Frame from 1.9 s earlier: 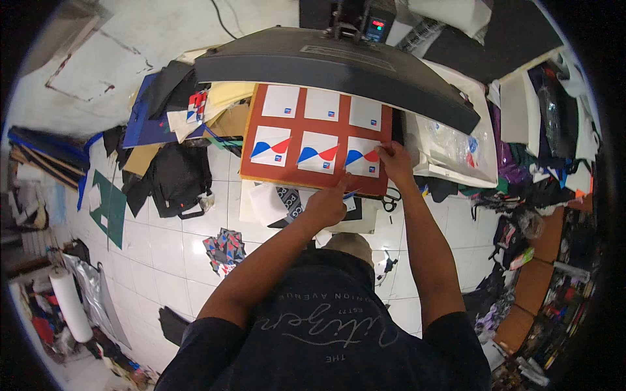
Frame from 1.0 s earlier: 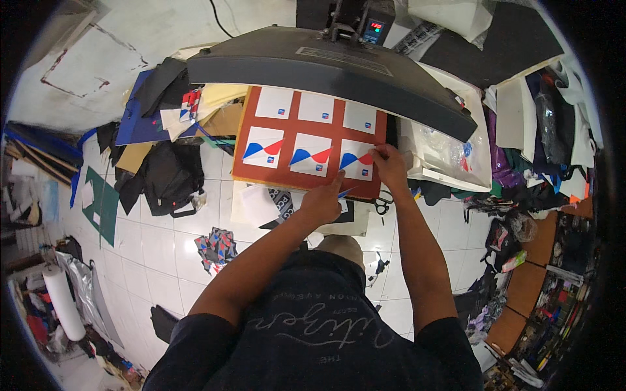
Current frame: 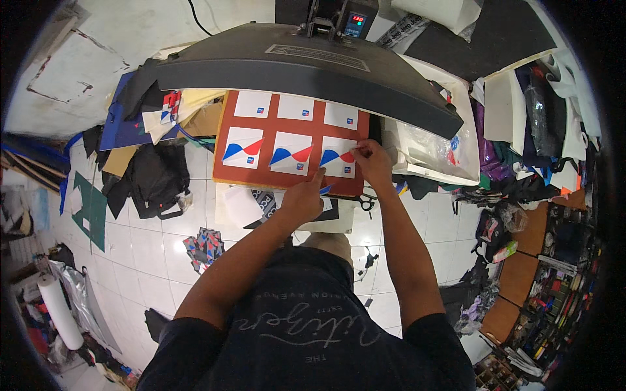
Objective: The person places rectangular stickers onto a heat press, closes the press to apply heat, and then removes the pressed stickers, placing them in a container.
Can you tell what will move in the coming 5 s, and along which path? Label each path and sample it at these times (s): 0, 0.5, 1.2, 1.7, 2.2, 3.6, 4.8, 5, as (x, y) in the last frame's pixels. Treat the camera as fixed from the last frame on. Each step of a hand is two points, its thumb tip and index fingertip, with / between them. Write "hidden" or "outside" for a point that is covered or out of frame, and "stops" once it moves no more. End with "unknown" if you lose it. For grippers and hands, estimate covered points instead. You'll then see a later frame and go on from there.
red and blue wave transfer sticker: (327, 190) (328, 189) (328, 190) (329, 191) (328, 192) (322, 194) (318, 197) (313, 202)
left hand: (315, 200)/(319, 168) (316, 199)/(320, 168) (315, 201)/(320, 169) (316, 201)/(321, 169) (315, 202)/(319, 168) (312, 205)/(317, 170) (306, 208)/(313, 174) (304, 211)/(309, 179)
right hand: (353, 152)/(360, 147) (351, 154)/(360, 146) (352, 152)/(361, 146) (359, 147)/(366, 144) (355, 164)/(357, 158) (357, 166)/(358, 160) (357, 169)/(360, 162) (363, 168)/(364, 162)

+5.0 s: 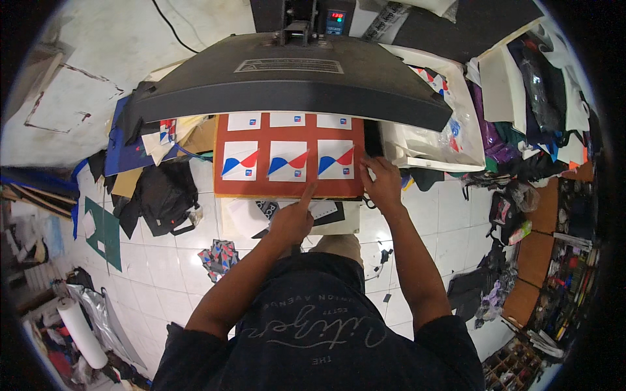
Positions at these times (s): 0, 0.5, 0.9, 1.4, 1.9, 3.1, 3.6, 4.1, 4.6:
red and blue wave transfer sticker: (317, 207) (294, 221) (292, 196) (293, 197) (290, 199) (286, 179) (277, 119) hidden hidden
left hand: (308, 216)/(310, 185) (289, 236)/(286, 207) (278, 210)/(275, 176) (277, 211)/(275, 178) (276, 212)/(274, 178) (254, 190)/(255, 184) (218, 134)/(218, 134) (238, 121)/(230, 124) (236, 120)/(233, 123)
right hand: (363, 168)/(364, 162) (339, 184)/(337, 176) (315, 176)/(312, 166) (314, 176)/(309, 165) (320, 171)/(318, 163) (271, 178)/(279, 178) (271, 100)/(280, 100) (273, 99)/(283, 96) (272, 101)/(285, 94)

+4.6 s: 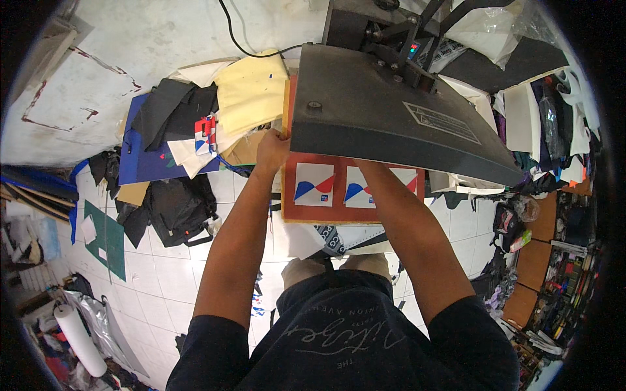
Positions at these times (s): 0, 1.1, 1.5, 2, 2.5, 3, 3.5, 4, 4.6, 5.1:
left hand: (289, 135)/(282, 138) (298, 139)/(283, 139) (294, 135)/(283, 140) (288, 134)/(283, 138) (288, 137)/(284, 140) (208, 217)/(210, 223) (273, 293)/(272, 298) (280, 255)/(275, 255) (299, 227)/(293, 217) (298, 173)/(297, 158)
right hand: (339, 122)/(349, 115) (335, 138)/(345, 119) (334, 137)/(347, 120) (335, 137)/(347, 121) (339, 138)/(348, 124) (404, 242)/(408, 242) (408, 285)/(409, 288) (416, 255)/(418, 254) (404, 215)/(405, 210) (380, 168)/(377, 160)

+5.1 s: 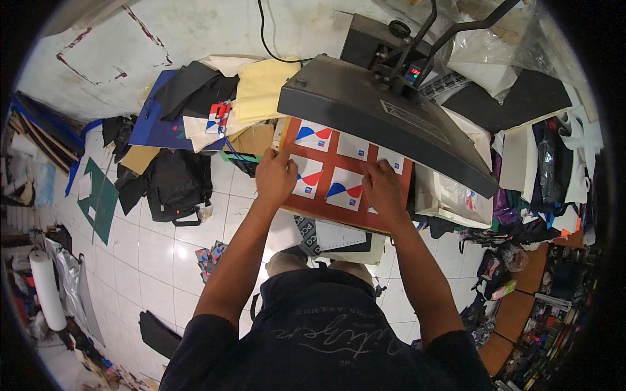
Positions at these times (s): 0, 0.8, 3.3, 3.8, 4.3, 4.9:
red and blue wave transfer sticker: (314, 133) (310, 145) hidden hidden hidden (315, 137)
red and blue wave transfer sticker: hidden hidden (471, 193) (471, 193) (469, 195) (477, 211)
red and blue wave transfer sticker: hidden hidden hidden hidden (467, 195) (476, 204)
right hand: (366, 174)/(365, 167) (334, 133)/(336, 133) (477, 218)/(478, 214) (463, 196)/(471, 196) (469, 199)/(472, 200) (478, 212)/(474, 211)

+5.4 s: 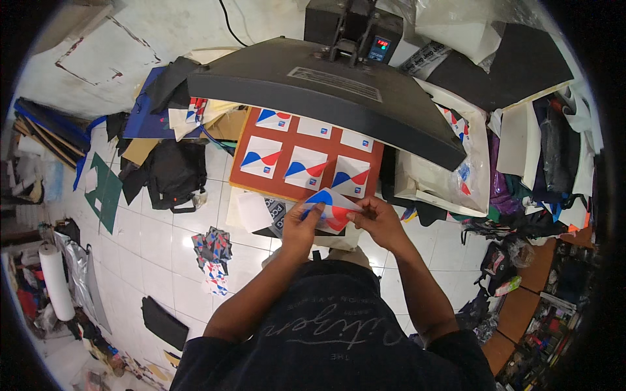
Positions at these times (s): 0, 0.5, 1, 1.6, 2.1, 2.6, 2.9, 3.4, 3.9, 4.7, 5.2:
red and blue wave transfer sticker: (331, 205) (319, 127) (316, 126) (312, 130) hidden hidden hidden (316, 133) (316, 132) stops
red and blue wave transfer sticker: (328, 213) (281, 216) (274, 201) (279, 176) (285, 171) stops
left hand: (323, 206)/(325, 205) (275, 204)/(278, 197) (276, 180)/(283, 181) (292, 147)/(300, 143) (297, 140)/(302, 131) (302, 137)/(305, 128) (300, 140)/(307, 135) (298, 140)/(307, 137) (297, 141)/(303, 135) (293, 143)/(295, 134) (294, 140)/(294, 129)
right hand: (350, 216)/(353, 212) (348, 128)/(350, 128) (352, 117)/(360, 112) (350, 117)/(357, 110) (348, 120)/(357, 112) (350, 120)/(359, 111) (348, 123)/(357, 112) (344, 125)/(353, 115) (339, 125)/(349, 115) (338, 123)/(346, 116) (343, 122)/(351, 111)

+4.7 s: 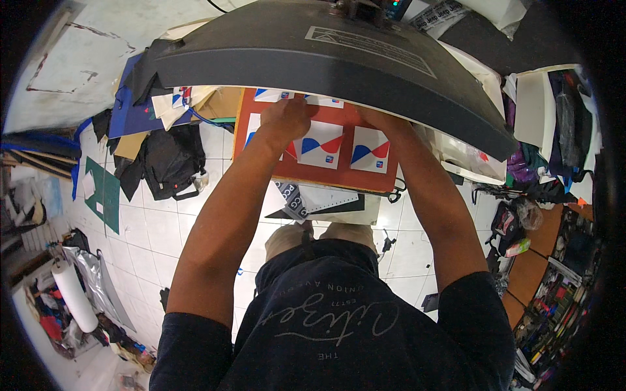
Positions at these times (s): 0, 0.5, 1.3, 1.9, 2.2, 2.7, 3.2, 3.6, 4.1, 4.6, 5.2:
red and blue wave transfer sticker: (291, 149) (294, 148) (318, 206) (357, 194) (370, 192) (382, 195) (385, 159) hidden hidden hidden hidden
left hand: (302, 116)/(302, 105) (303, 112)/(301, 99) (311, 198)/(307, 188) (338, 205)/(335, 201) (353, 205)/(351, 200) (366, 207)/(362, 202) (353, 188)/(351, 182) (351, 172)/(342, 158) (369, 148)/(361, 125) (365, 144)/(359, 120) (368, 139)/(363, 116)
right hand: (353, 90)/(360, 81) (359, 88)/(366, 76) (335, 216)/(337, 203) (379, 184)/(380, 180) (389, 183)/(390, 178) (398, 190)/(399, 187) (406, 155)/(405, 155) (410, 96)/(410, 89) (411, 96)/(405, 81) (402, 99)/(405, 85) (398, 100)/(405, 87)

